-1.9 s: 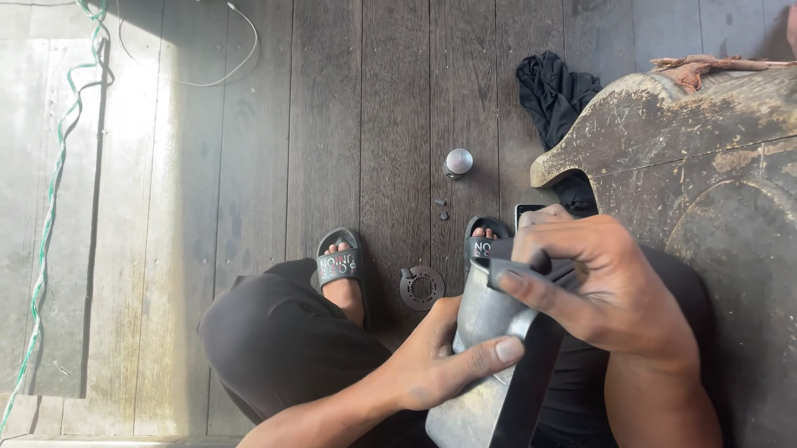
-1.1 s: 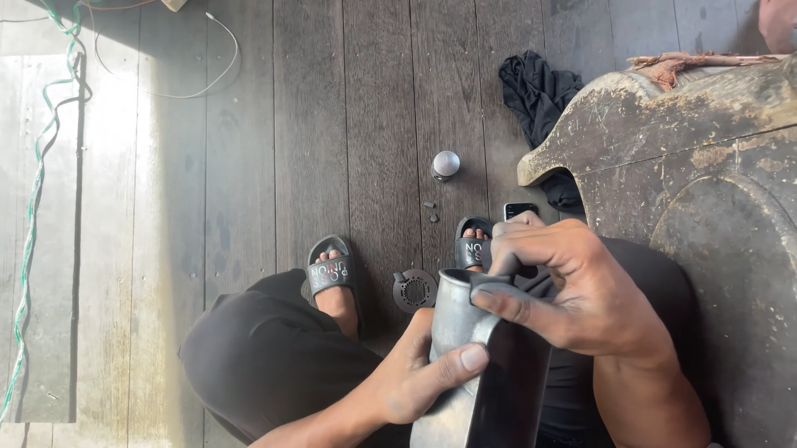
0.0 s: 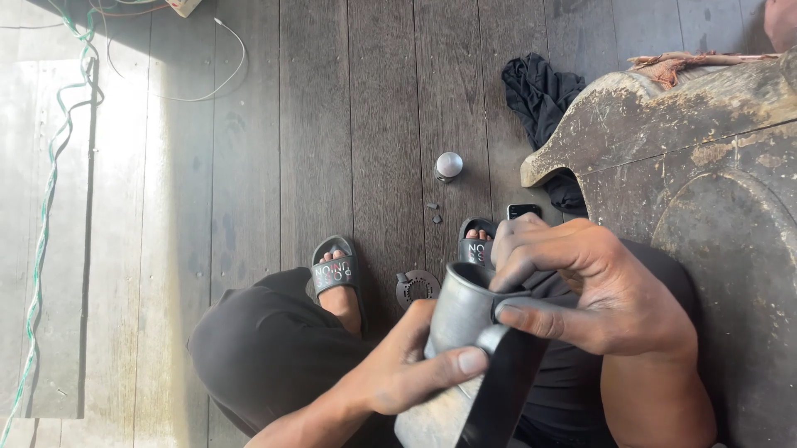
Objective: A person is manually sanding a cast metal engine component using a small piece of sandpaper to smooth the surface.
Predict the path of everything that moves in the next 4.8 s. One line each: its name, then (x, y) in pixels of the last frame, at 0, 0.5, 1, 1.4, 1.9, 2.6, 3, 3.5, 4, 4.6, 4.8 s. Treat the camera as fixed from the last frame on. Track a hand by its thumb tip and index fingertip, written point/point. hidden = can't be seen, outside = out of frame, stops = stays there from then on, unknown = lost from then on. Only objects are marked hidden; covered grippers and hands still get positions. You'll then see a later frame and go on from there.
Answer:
cast metal engine housing: (470, 367) (455, 367) (472, 328) (520, 335) (539, 346) (490, 262) (462, 259) (455, 248) (448, 245) (454, 242) (455, 245)
small dark piece of sandpaper: (508, 302) (502, 288) (522, 253) (597, 226) (598, 191) (599, 232) (469, 203) (471, 197) (463, 199) hidden hidden
left hand: (469, 363)/(481, 351) (455, 349)/(463, 337) (486, 290)/(483, 295) (512, 264)/(549, 287) (484, 203)/(549, 197) (415, 189)/(460, 177) (415, 220)/(454, 197) (428, 245)/(430, 208) (425, 241)/(434, 204) (422, 228)/(436, 196) (426, 223)/(450, 205)
right hand: (508, 325)/(506, 316) (498, 305)/(486, 295) (511, 280)/(519, 264) (601, 243)/(554, 210) (604, 216)/(567, 170) (612, 255)/(647, 211) (499, 220)/(516, 185) (471, 212)/(484, 188) (459, 222)/(464, 193) (462, 207)/(467, 181) (466, 207)/(468, 178)

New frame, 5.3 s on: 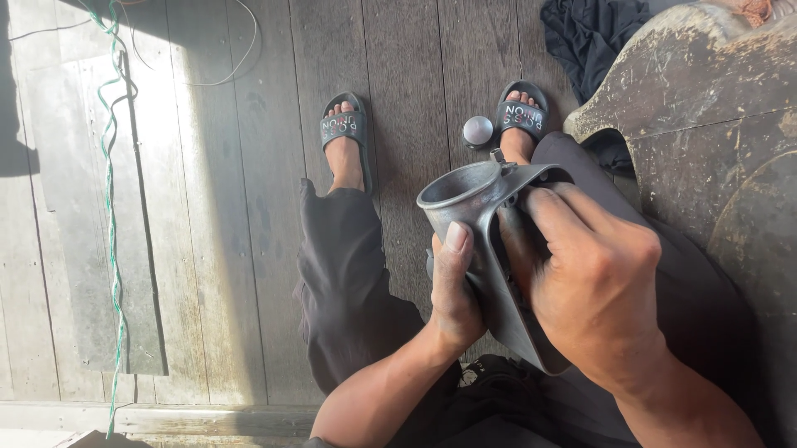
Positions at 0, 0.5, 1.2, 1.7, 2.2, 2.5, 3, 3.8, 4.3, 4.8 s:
cast metal engine housing: (492, 259) (493, 259) (497, 260) (509, 265) (510, 269) (509, 263) (542, 244) (517, 238) (507, 271) (508, 232)
small dark piece of sandpaper: hidden hidden hidden (506, 206) (552, 186) (587, 170) (652, 141) (769, 74) (546, 179) (546, 189)
left hand: (457, 234)/(486, 202) (448, 227)/(477, 199) (449, 218)/(489, 199) (449, 205)/(494, 187) (470, 202)/(508, 195) (463, 201)/(507, 197) (496, 147)/(536, 166) (463, 172)/(506, 171) (544, 258)/(519, 207) (565, 273)/(471, 164)
right hand: (507, 227)/(519, 220) (514, 220)/(505, 187) (520, 238)/(515, 219) (516, 238)/(509, 213) (525, 249)/(521, 228) (536, 274)/(535, 254) (665, 161)/(688, 122) (758, 196)/(773, 175) (540, 205)/(535, 160) (536, 207)/(538, 197)

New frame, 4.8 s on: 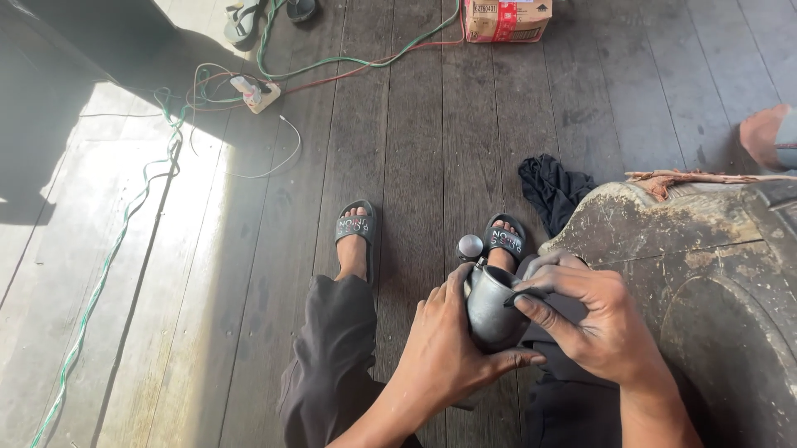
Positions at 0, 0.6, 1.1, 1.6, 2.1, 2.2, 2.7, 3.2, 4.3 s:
cast metal engine housing: (496, 326) (493, 336) (499, 355) (499, 366) (494, 386) (495, 383) (477, 342) (480, 340) (483, 329)
small dark piece of sandpaper: (526, 296) (516, 305) (520, 318) (525, 327) (530, 349) (530, 346) (514, 331) (515, 328) (512, 308)
left hand: (538, 362)/(470, 271) (515, 374)/(488, 291) (520, 388)/(498, 314) (518, 400)/(506, 323) (511, 424)/(514, 366) (514, 416)/(506, 348) (504, 369)/(453, 280) (499, 381)/(466, 282) (501, 357)/(451, 279)
right hand: (518, 308)/(520, 301) (516, 323)/(514, 309) (513, 330)/(512, 322) (518, 339)/(513, 326) (523, 360)/(517, 342) (521, 356)/(517, 344) (503, 338)/(511, 330) (501, 340)/(500, 322) (502, 320)/(509, 320)

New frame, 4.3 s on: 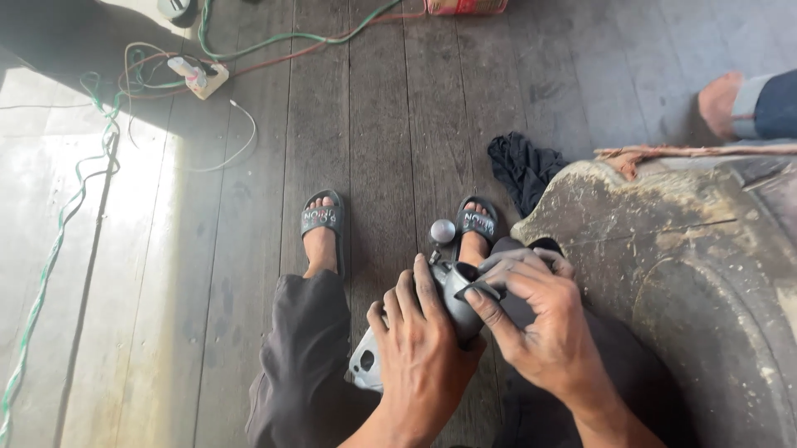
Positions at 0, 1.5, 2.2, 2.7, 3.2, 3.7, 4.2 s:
cast metal engine housing: (452, 314) (466, 353) (458, 324) (464, 364) (483, 351) (472, 392) (469, 342)
small dark piece of sandpaper: (477, 291) (497, 327) (479, 300) (509, 325) (482, 294) (532, 359) (492, 315)
left hand: (473, 339)/(417, 264) (486, 393)/(466, 293) (484, 354)/(419, 269) (480, 403)/(471, 321) (500, 389)/(461, 288) (477, 436)/(483, 380) (493, 386)/(454, 287)
right hand: (467, 304)/(475, 303) (493, 341)/(479, 328) (469, 312)/(483, 321) (494, 343)/(498, 332) (480, 309)/(481, 307) (530, 365)/(524, 362) (480, 329)/(496, 330)

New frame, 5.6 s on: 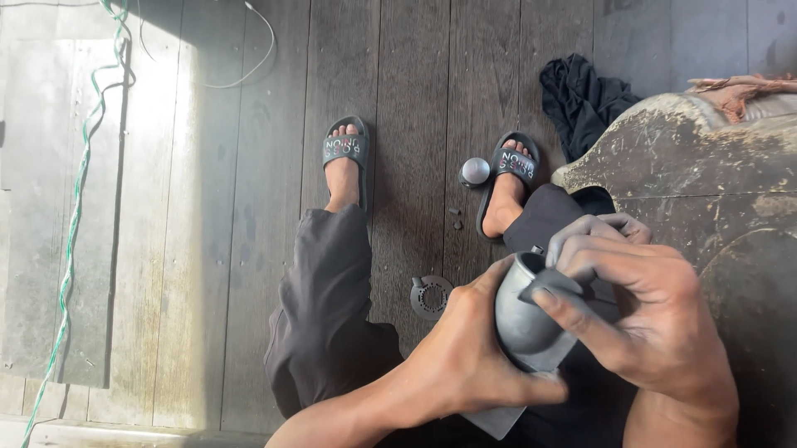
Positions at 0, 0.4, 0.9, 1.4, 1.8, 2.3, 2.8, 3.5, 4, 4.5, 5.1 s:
cast metal engine housing: (529, 339) (511, 336) (511, 314) (504, 312) (501, 315) (491, 291) (494, 297) (509, 302) (503, 298) (499, 314) (504, 318)
small dark piece of sandpaper: (548, 286) (571, 298) (541, 276) (558, 252) (556, 257) (521, 231) (532, 254) (533, 280) (534, 273) (545, 290) (559, 272)
left hand: (554, 381)/(542, 271) (535, 388)/(538, 298) (535, 355)/(515, 243) (529, 344)/(523, 275) (529, 342)/(519, 275) (527, 319)/(522, 244) (523, 329)/(519, 236) (530, 344)/(524, 222) (526, 338)/(513, 221) (528, 363)/(525, 267) (536, 366)/(537, 274)
right hand: (544, 307)/(563, 308) (564, 314)/(562, 304) (537, 292)/(550, 293) (559, 268)/(549, 245) (555, 273)/(542, 254) (518, 252)/(514, 235) (527, 270)/(523, 255) (521, 291)/(525, 256) (521, 290)/(529, 274) (528, 308)/(532, 278) (547, 294)/(554, 272)

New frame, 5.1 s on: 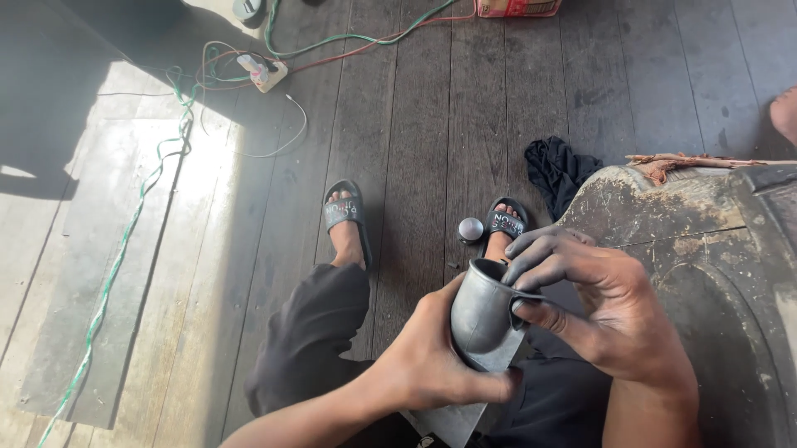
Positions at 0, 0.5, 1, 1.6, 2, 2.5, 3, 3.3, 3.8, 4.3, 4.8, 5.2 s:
cast metal engine housing: (483, 342) (493, 352) (508, 329) (503, 320) (501, 307) (500, 303) (501, 305) (501, 307) (521, 325) (532, 281) (499, 263) (503, 275)
small dark piece of sandpaper: (523, 302) (535, 331) (557, 324) (547, 317) (539, 303) (533, 301) (542, 293) (542, 295) (610, 264) (576, 266) (498, 318) (534, 285)
left hand: (508, 380)/(510, 307) (512, 403)/(514, 318) (517, 376)/(523, 283) (509, 367)/(507, 278) (502, 357)/(506, 263) (503, 356)/(497, 248) (502, 357)/(496, 251) (500, 358)/(498, 252) (514, 302)/(528, 284) (551, 259)/(530, 241) (510, 252)/(502, 219) (510, 266)/(504, 225)
right hand: (515, 321)/(519, 303) (520, 343)/(540, 333) (543, 336)/(560, 329) (543, 331)/(549, 319) (531, 316)/(541, 299) (527, 310)/(536, 297) (530, 305)/(536, 294) (531, 308)/(534, 295) (604, 265)/(592, 257) (573, 275)/(594, 180) (510, 318)/(509, 234) (529, 300)/(509, 252)

